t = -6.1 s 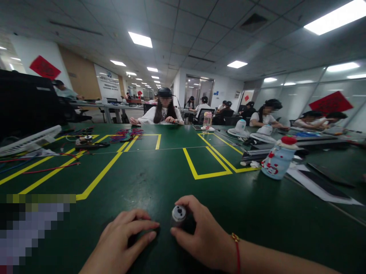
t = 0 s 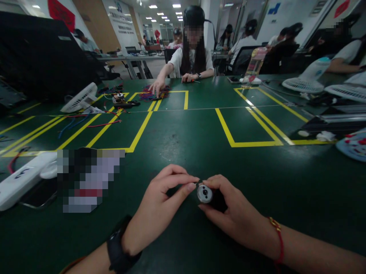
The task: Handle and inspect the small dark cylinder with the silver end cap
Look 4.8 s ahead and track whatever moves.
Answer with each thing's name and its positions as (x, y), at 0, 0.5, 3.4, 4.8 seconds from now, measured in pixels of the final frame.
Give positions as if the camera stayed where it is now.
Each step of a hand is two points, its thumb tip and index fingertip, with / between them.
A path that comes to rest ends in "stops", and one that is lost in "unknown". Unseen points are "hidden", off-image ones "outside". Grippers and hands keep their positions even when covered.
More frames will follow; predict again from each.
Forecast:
small dark cylinder with silver end cap: (204, 193) (207, 195) (340, 174) (210, 188)
tiny metal ring: (197, 183) (197, 192) hidden hidden
left hand: (192, 182)/(201, 181) (186, 195)/(198, 193) (180, 185)/(187, 180) (178, 183)/(183, 179)
right hand: (207, 207)/(203, 189) (212, 207)/(207, 188) (353, 159)/(355, 154) (208, 197)/(201, 172)

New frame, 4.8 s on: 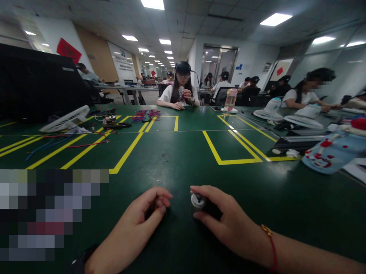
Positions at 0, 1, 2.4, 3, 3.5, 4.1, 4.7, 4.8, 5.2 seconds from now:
small dark cylinder with silver end cap: (198, 203) (201, 204) (319, 188) (281, 189) (256, 189) (195, 209) (202, 207) (203, 207) (247, 198)
left hand: (166, 203)/(171, 199) (188, 209)/(192, 202) (155, 196)/(159, 187) (156, 197)/(160, 188) (158, 198)/(161, 193) (191, 207)/(199, 204) (188, 211)/(192, 213) (186, 208)/(192, 205) (178, 193)/(183, 190)

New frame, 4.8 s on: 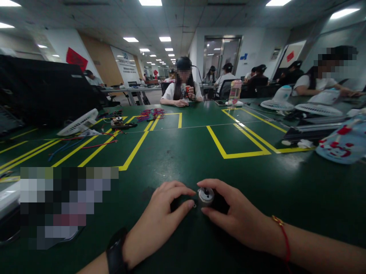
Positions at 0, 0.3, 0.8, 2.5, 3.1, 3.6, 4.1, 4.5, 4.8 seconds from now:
small dark cylinder with silver end cap: (205, 197) (250, 188) (317, 174) (317, 174) (267, 173) (195, 196) (200, 190) (248, 171) (258, 169)
tiny metal ring: (194, 206) (194, 206) (194, 206) hidden hidden hidden (191, 197) (190, 204) (190, 204)
left hand: (192, 200)/(197, 197) (183, 186)/(188, 184) (181, 184)/(186, 180) (178, 185)/(182, 182) (178, 186)/(184, 182) (194, 195)/(201, 192) (184, 198)/(192, 197) (175, 184)/(183, 180) (177, 182)/(183, 179)

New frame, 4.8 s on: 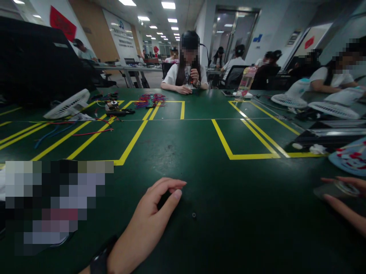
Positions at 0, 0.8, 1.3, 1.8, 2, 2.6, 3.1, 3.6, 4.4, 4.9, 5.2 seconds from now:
small dark cylinder with silver end cap: (283, 191) (331, 195) (308, 191) (292, 189) (214, 216) (210, 214) (242, 205) (341, 196) outside (362, 216) (337, 225)
tiny metal ring: (194, 215) hidden hidden hidden hidden (202, 199) (201, 213) (201, 213) hidden hidden hidden
left hand: (181, 190)/(186, 185) (181, 191)/(189, 189) (181, 192)/(188, 191) (181, 192)/(189, 193) (180, 192)/(189, 193) (198, 202)/(205, 205) (189, 199)/(197, 195) (182, 191)/(187, 186) (175, 188)/(177, 179) stops

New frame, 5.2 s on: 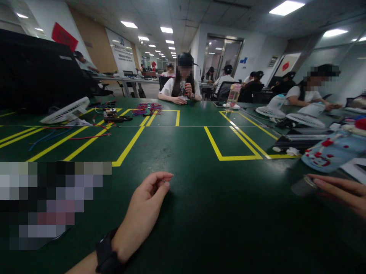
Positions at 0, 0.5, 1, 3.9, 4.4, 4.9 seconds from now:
small dark cylinder with silver end cap: (285, 191) (237, 199) (200, 202) hidden hidden (251, 199)
left hand: (170, 180)/(172, 175) (170, 182)/(173, 178) (196, 195)/(203, 196) (173, 183)/(177, 183) stops

